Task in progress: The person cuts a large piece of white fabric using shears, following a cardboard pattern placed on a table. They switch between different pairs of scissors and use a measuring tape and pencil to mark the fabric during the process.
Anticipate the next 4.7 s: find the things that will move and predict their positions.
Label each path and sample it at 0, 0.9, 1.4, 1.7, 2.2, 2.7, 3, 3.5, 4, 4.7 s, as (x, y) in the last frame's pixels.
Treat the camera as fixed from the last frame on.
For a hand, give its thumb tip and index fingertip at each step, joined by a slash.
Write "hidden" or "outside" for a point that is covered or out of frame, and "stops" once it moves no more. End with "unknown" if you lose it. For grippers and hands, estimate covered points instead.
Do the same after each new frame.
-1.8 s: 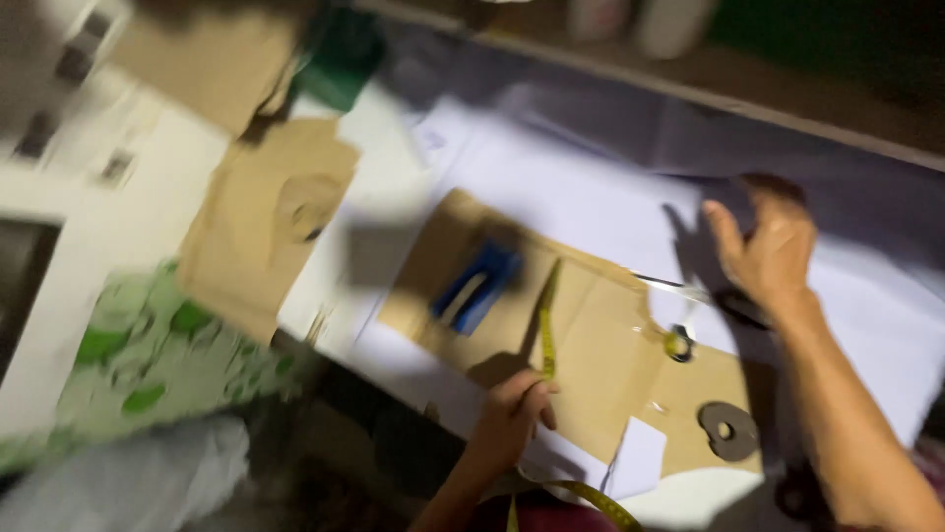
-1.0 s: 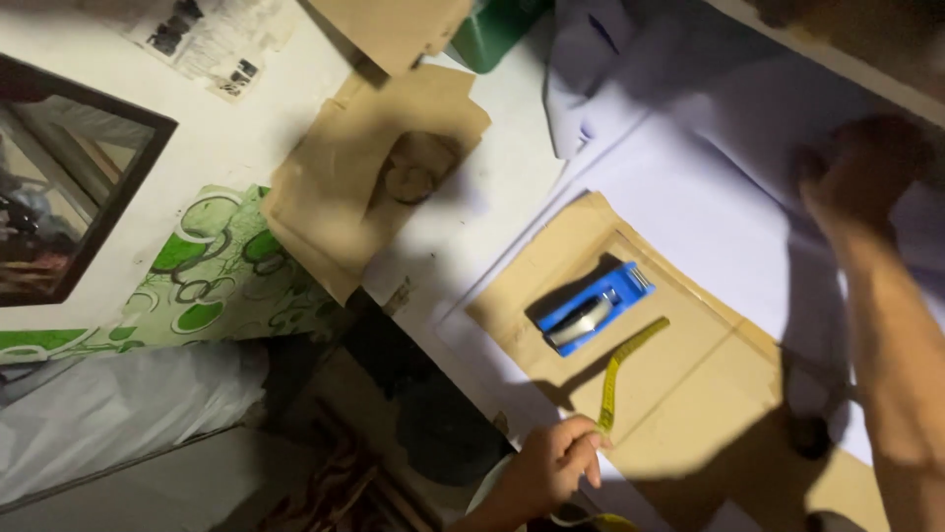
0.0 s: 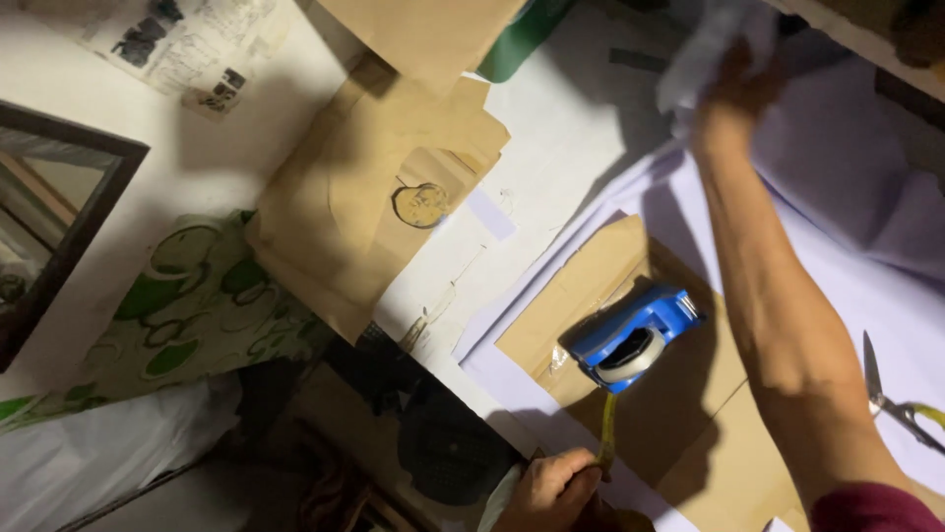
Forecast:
white fabric: (827, 207) (782, 230) outside (821, 248) stops
yellow measuring tape: (608, 429) (635, 427) (708, 461) (723, 464) (741, 365) (637, 274) (600, 270) (618, 228) (626, 209) (570, 351)
orange pencil: hidden hidden (929, 218) (929, 218) (919, 274) (713, 196) (676, 186) (656, 185) (702, 180) (661, 198)
left hand: (596, 471)/(589, 486) (619, 482)/(631, 490) (669, 514)/(678, 529) (684, 506)/(686, 520) (662, 378)/(682, 341) (577, 331)/(588, 308) (551, 328)/(558, 317) (612, 267)/(602, 248) (600, 230)/(598, 232) (610, 216)/(598, 230)
right hand: (731, 80)/(740, 45) (853, 160)/(865, 153) (809, 221)/(802, 198) (880, 227)/(884, 229) (850, 272)/(880, 342) (665, 221)/(676, 233) (638, 220)/(650, 212) (637, 214)/(645, 217) (675, 190)/(682, 195) (648, 214)/(638, 221)

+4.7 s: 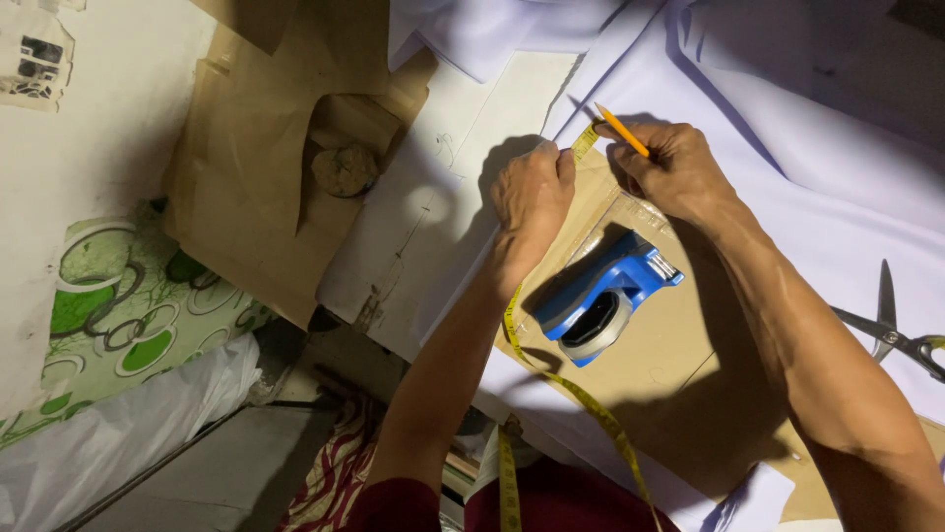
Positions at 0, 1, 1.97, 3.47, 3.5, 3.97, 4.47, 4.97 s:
yellow measuring tape: (517, 343) (544, 373) (544, 373) (538, 486) (534, 490) outside stops
orange pencil: (625, 133) (631, 125) (609, 120) hidden hidden hidden hidden hidden
yellow and black handled scissors: (890, 335) (890, 335) (890, 335) (890, 335) (890, 335) (890, 335) (911, 351) (913, 456)
left hand: (570, 155)/(561, 170) (573, 158)/(593, 127) (566, 160)/(593, 121) (493, 471)/(496, 461) (491, 478)/(494, 468) (748, 425)/(753, 406) (769, 347)/(776, 293) (791, 427)/(814, 397)
right hand: (611, 154)/(599, 164) (656, 146)/(644, 136) (650, 146)/(620, 126) outside outside (868, 414)/(942, 364) (932, 415)/outside outside/(910, 461)

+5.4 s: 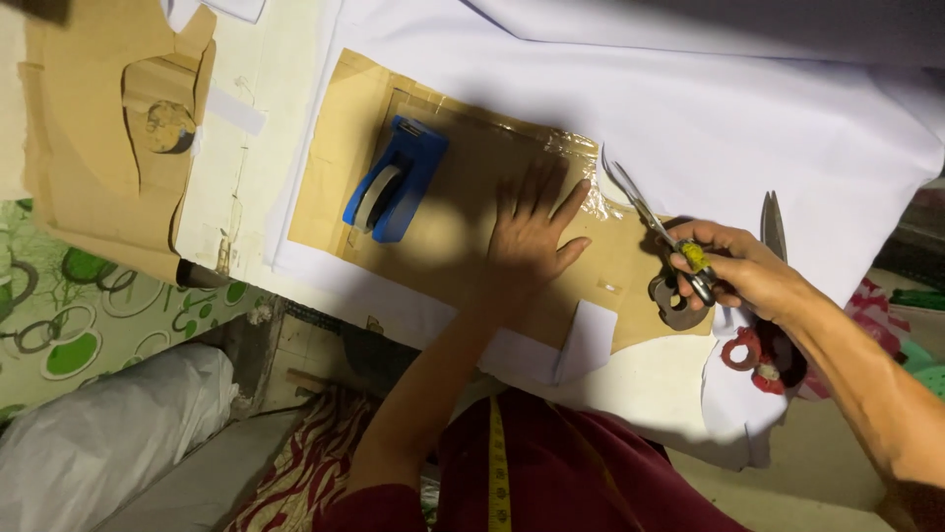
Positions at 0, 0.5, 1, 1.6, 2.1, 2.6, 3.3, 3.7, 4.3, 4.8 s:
yellow and black handled scissors: (664, 236) (653, 194) (656, 164) (655, 156) (651, 152) (639, 146) (614, 137) (604, 130) (569, 121) (551, 110)
left hand: (589, 241)/(586, 181) (592, 236)/(572, 167) (594, 236)/(572, 166) (596, 232)/(573, 165) (597, 231)/(568, 161) (593, 235)/(565, 160) (581, 225)/(559, 159) stops
right hand: (675, 261)/(661, 249) (679, 210)/(651, 208) (691, 183)/(667, 178) (694, 180)/(669, 168) (690, 175)/(660, 152) (680, 160)/(645, 146) (639, 155)/(616, 140) (624, 148)/(603, 138) (589, 143)/(573, 125) (576, 128)/(554, 115)

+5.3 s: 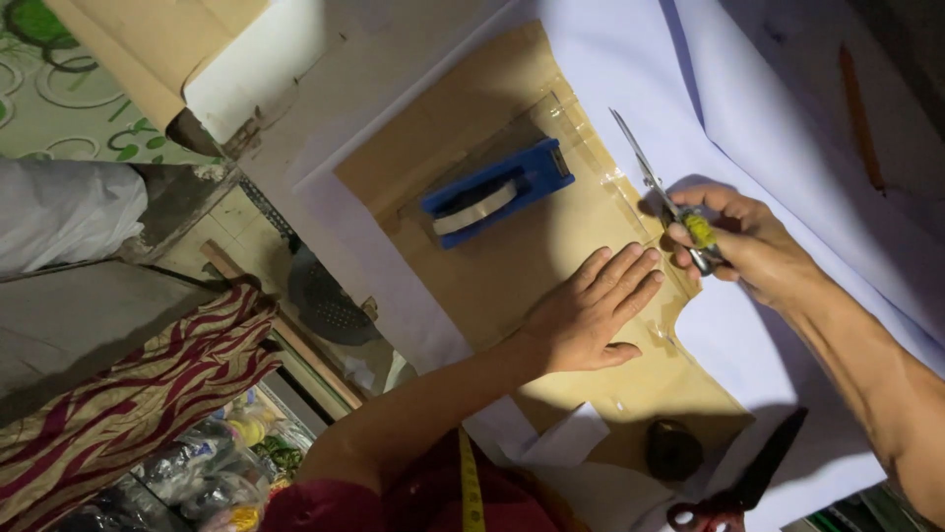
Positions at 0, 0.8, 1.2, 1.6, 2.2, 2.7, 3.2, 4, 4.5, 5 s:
yellow and black handled scissors: (664, 198) (636, 171) (619, 141) (604, 110) (586, 76) (568, 40) (554, 7) (678, 12) (727, 130) hidden
red handled shears: (750, 480) (750, 480) (750, 480) (750, 480) (750, 480) (750, 480) (750, 480) (750, 480) (750, 480) (743, 511)
left hand: (640, 353)/(660, 277) (639, 352)/(659, 269) (638, 349)/(657, 270) (637, 349)/(656, 268) (622, 314)/(655, 271) (624, 308)/(652, 269) (626, 334)/(646, 272) (629, 356)/(652, 278) (550, 400)/(563, 359) (473, 356)/(488, 312)
right hand: (674, 236)/(668, 210) (671, 215)/(653, 186) (640, 185)/(633, 163) (624, 152)/(623, 140) (610, 125)/(609, 113) (597, 94)/(596, 82) (587, 65)/(584, 52) (719, 74)/(732, 44) (768, 460)/(769, 487) (702, 525)/(734, 528)

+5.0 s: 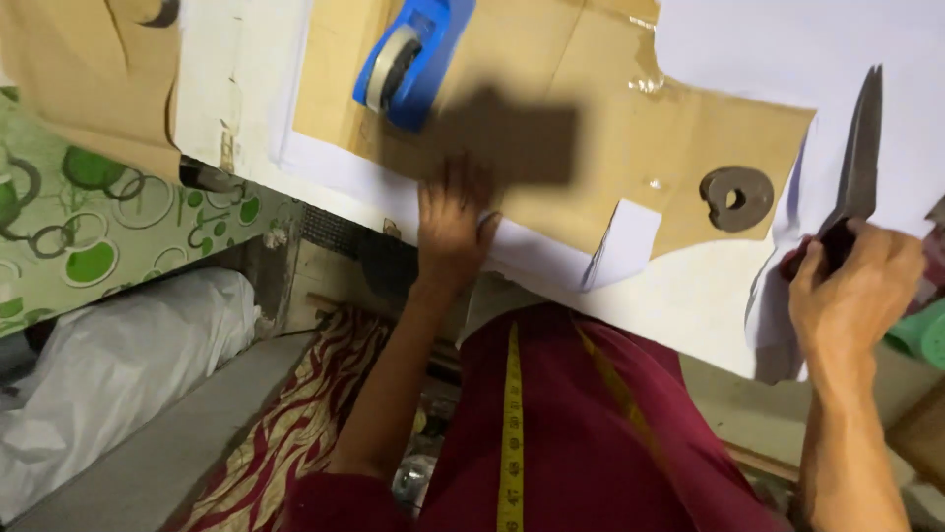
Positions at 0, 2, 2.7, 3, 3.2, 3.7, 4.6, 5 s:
white fabric: (753, 52) (753, 52) (753, 52) (499, 196) (488, 195) (471, 194) (449, 193) (445, 193)
red handled shears: (852, 199) (669, 332) (323, 287) (284, 273) (296, 257) (295, 215) (301, 207) (288, 208)
left hand: (499, 216)/(486, 166) (299, 132)/(264, 126) (263, 142)/(255, 111) (257, 133)/(253, 107) (258, 138)/(254, 109) (263, 143)/(260, 116) stops
right hand: (821, 247)/(856, 227) (635, 346)/(669, 311) (276, 330)/(302, 317) (235, 307)/(256, 298) (251, 293)/(269, 294) (244, 251)/(264, 248) (250, 234)/(266, 230) (232, 235)/(248, 234)

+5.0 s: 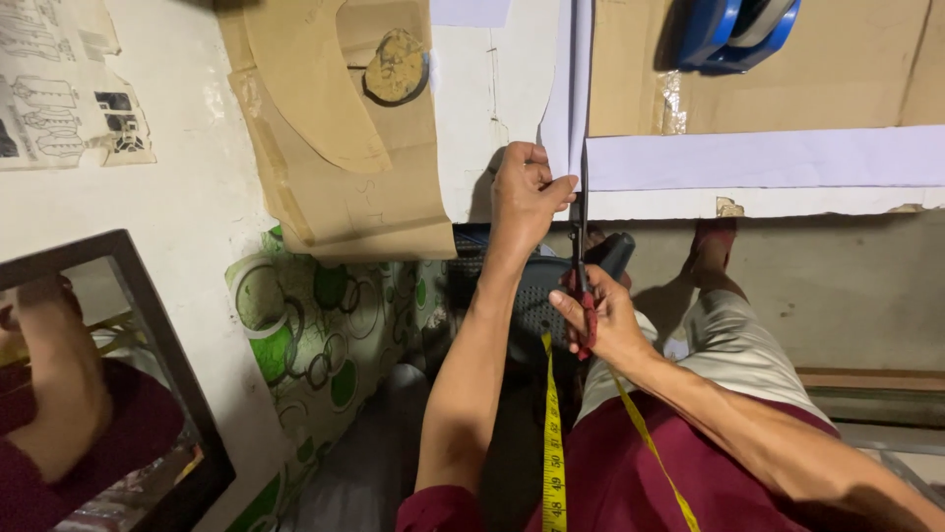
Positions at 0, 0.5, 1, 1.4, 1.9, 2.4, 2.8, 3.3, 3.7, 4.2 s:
white fabric: (753, 160) (753, 160) (757, 161) (759, 161) (756, 161) (766, 161) (770, 160) (771, 160) (781, 157) (781, 157)
red handled shears: (582, 248) (581, 234) (582, 211) (583, 203) (577, 184) (581, 160) (579, 159) (583, 150) (582, 153) (584, 129)
left hand: (572, 178)/(546, 162) (568, 179)/(542, 163) (566, 180)/(541, 165) (565, 180)/(541, 165) (562, 182)/(539, 165) (562, 181)/(539, 165) (560, 181)/(538, 162) (557, 183)/(538, 164) outside outside
right hand: (552, 296)/(562, 291) (551, 281)/(560, 275) (552, 250)/(562, 254) (561, 252)/(571, 262) (549, 224)/(564, 238) (558, 190)/(566, 211) (554, 194)/(565, 216) (549, 172)/(570, 195) (548, 180)/(580, 206) (552, 161)/(580, 179)

